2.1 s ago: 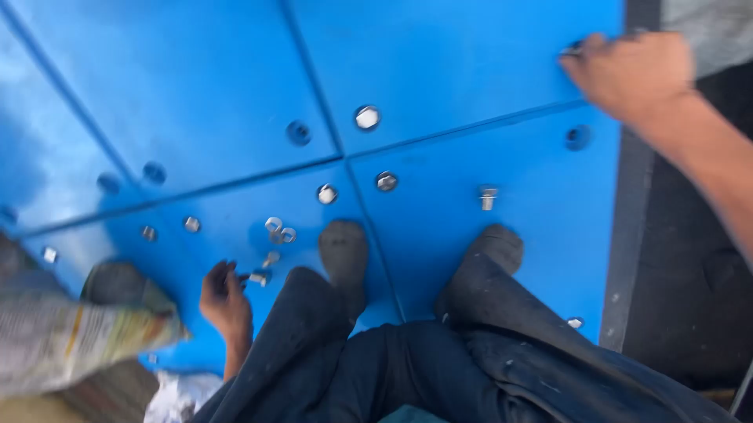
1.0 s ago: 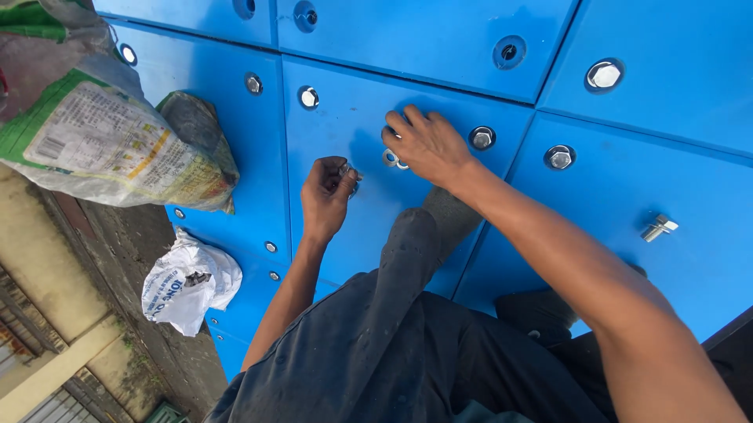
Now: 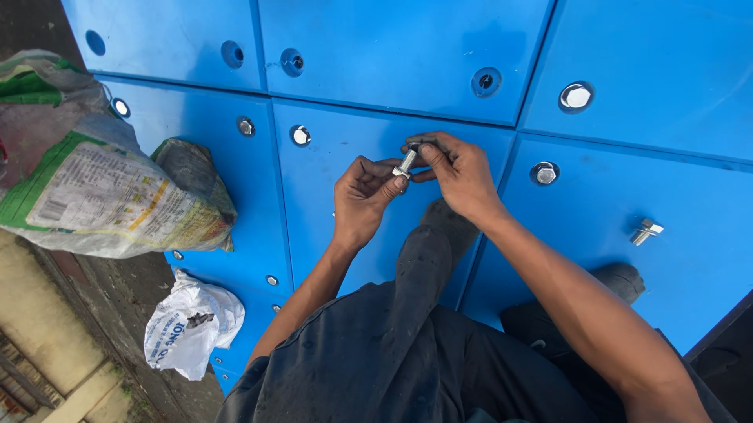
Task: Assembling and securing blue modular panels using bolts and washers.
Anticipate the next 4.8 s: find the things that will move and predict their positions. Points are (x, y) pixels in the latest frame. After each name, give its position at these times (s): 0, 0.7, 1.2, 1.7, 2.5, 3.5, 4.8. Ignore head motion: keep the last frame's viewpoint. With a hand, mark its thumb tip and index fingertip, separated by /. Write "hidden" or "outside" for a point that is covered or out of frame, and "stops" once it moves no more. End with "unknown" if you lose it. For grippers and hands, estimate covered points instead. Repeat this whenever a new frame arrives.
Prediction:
silver hex bolt: (405, 165) (572, 118) outside outside outside hidden hidden
silver washer: (413, 147) (579, 120) outside outside hidden hidden hidden
left hand: (400, 180)/(389, 177) (523, 16)/(528, 3) outside outside outside outside outside
right hand: (425, 147)/(416, 142) (575, 125)/(563, 110) outside outside outside outside unknown

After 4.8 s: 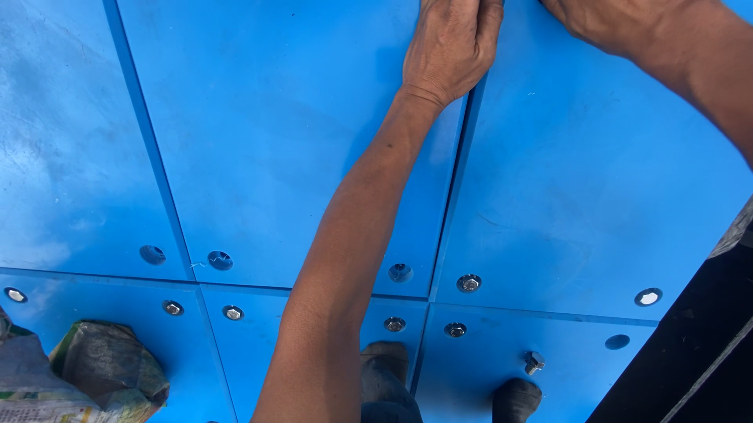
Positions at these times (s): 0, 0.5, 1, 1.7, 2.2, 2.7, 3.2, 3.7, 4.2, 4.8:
silver hex bolt: hidden hidden (272, 395) (274, 406) (419, 409) outside outside outside outside outside
silver washer: (329, 346) (329, 346) (329, 346) (320, 349) (421, 334) (503, 382) outside outside hidden hidden

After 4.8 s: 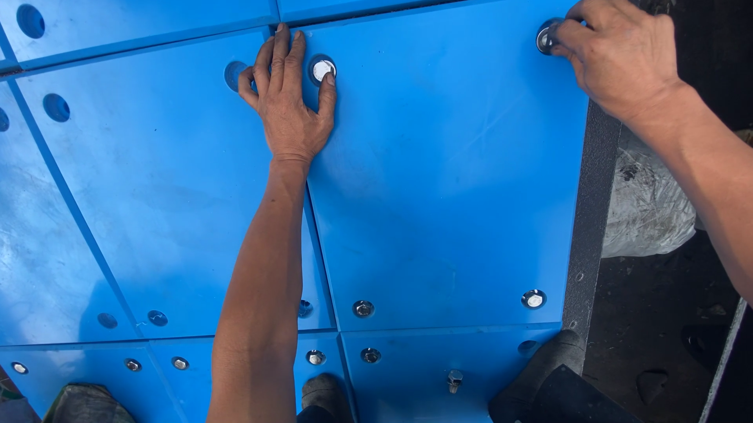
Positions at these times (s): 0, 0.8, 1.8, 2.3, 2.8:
right hand: (552, 54)/(554, 36) (558, 48)/(573, 38) (543, 45)/(584, 31) (561, 46)/(571, 19) (570, 36)/(570, 16)

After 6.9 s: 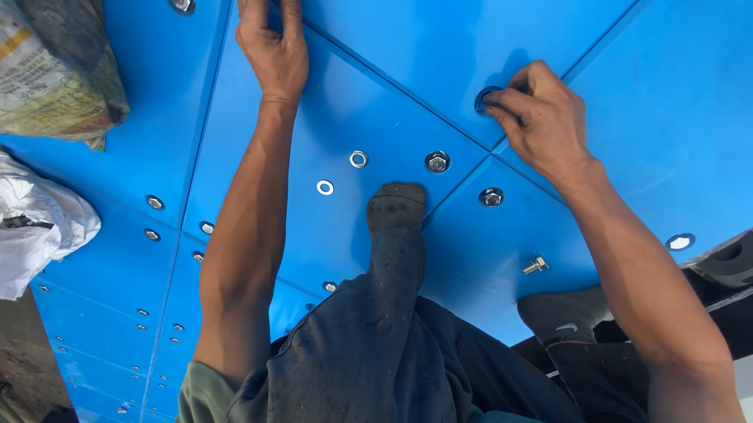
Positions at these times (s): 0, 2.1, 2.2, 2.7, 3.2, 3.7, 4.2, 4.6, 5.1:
silver washer: (325, 187) (325, 187) (325, 187) (321, 200) (327, 134) (335, 138) stops
white bag with blue lettering: (41, 223) (50, 208) (57, 218) (58, 244) (60, 244) (27, 262) (54, 249) (80, 235) (90, 229)
handful of silver hex bolts: hidden hidden hidden hidden hidden (287, 197) (285, 180) stops
left hand: outside (85, 188)/(54, 201) (91, 200)/(61, 199) (121, 218)/(112, 215) (111, 232)/(107, 224) (292, 186)/(279, 178) (79, 263)/(66, 253) (79, 191)/(41, 200) (74, 187)/(76, 182)
right hand: (492, 109)/(493, 98) (534, 193)/(528, 170) (459, 184)/(451, 163) (308, 203)/(288, 190) (338, 148)/(311, 135) (357, 154)/(346, 139) (364, 179)/(357, 168) (387, 201)/(379, 189) (378, 206)/(365, 194)

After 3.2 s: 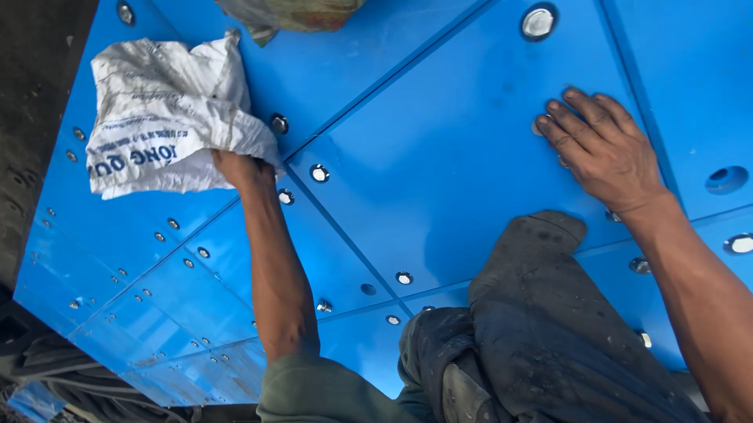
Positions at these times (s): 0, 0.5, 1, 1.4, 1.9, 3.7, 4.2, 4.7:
silver washer: (565, 160) (575, 169) (581, 166) stops
silver washer: (539, 127) (554, 136) stops
white bag with blue lettering: (174, 118) (183, 129) (178, 122) (179, 114) (191, 113) (246, 163) stops
green and grey woven sack: (288, 14) (288, 14) (288, 14) (288, 14) (288, 14) hidden hidden outside
handful of silver hex bolts: hidden (470, 175) (487, 158) stops
left hand: (225, 128)/(218, 116) (483, 167)/(477, 152) (184, 147)/(175, 130) (191, 65)/(149, 57) (187, 59)/(188, 54) unknown
right hand: (559, 148)/(540, 123) (589, 165)/(591, 145) (575, 192)/(578, 179) (586, 224)/(590, 210) (560, 223)/(558, 207) (659, 201)/(673, 182) (606, 201)/(613, 182) (595, 197)/(598, 179)

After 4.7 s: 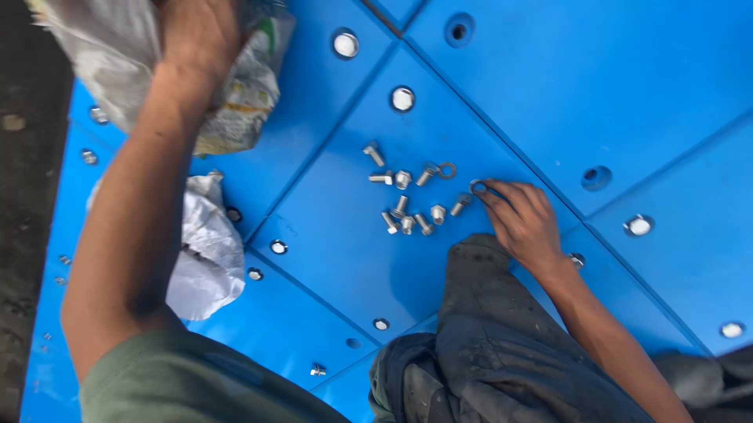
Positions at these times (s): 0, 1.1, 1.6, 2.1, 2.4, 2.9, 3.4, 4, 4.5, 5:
silver washer: (478, 187) (478, 187) (478, 187) (478, 187) (464, 179) hidden hidden hidden hidden hidden
green and grey woven sack: (159, 65) (120, 130) (129, 129) (142, 128) stops
silver washer: hidden (295, 17) (396, 99) (480, 167) hidden hidden hidden hidden hidden hidden
handful of silver washers: hidden hidden hidden hidden (425, 215) (447, 193) (456, 181) stops
silver hex bolt: (427, 174) (427, 174) (427, 174) (427, 174) (427, 174) (427, 174) (470, 169) (513, 218) (547, 227) (622, 187)
silver washer: hidden hidden hidden hidden hidden hidden (440, 187) (484, 218) (557, 230) (626, 189)
left hand: (260, 17)/outside outside unknown
right hand: (487, 208)/(481, 193) (333, 63)/(306, 33) (336, 43)/(331, 39) (477, 171)/(484, 163) (466, 186)/(470, 173) (452, 183)/(446, 166) (471, 179)/(469, 157) (519, 231)/(521, 206) (546, 239)/(545, 218) (614, 198)/(634, 180)

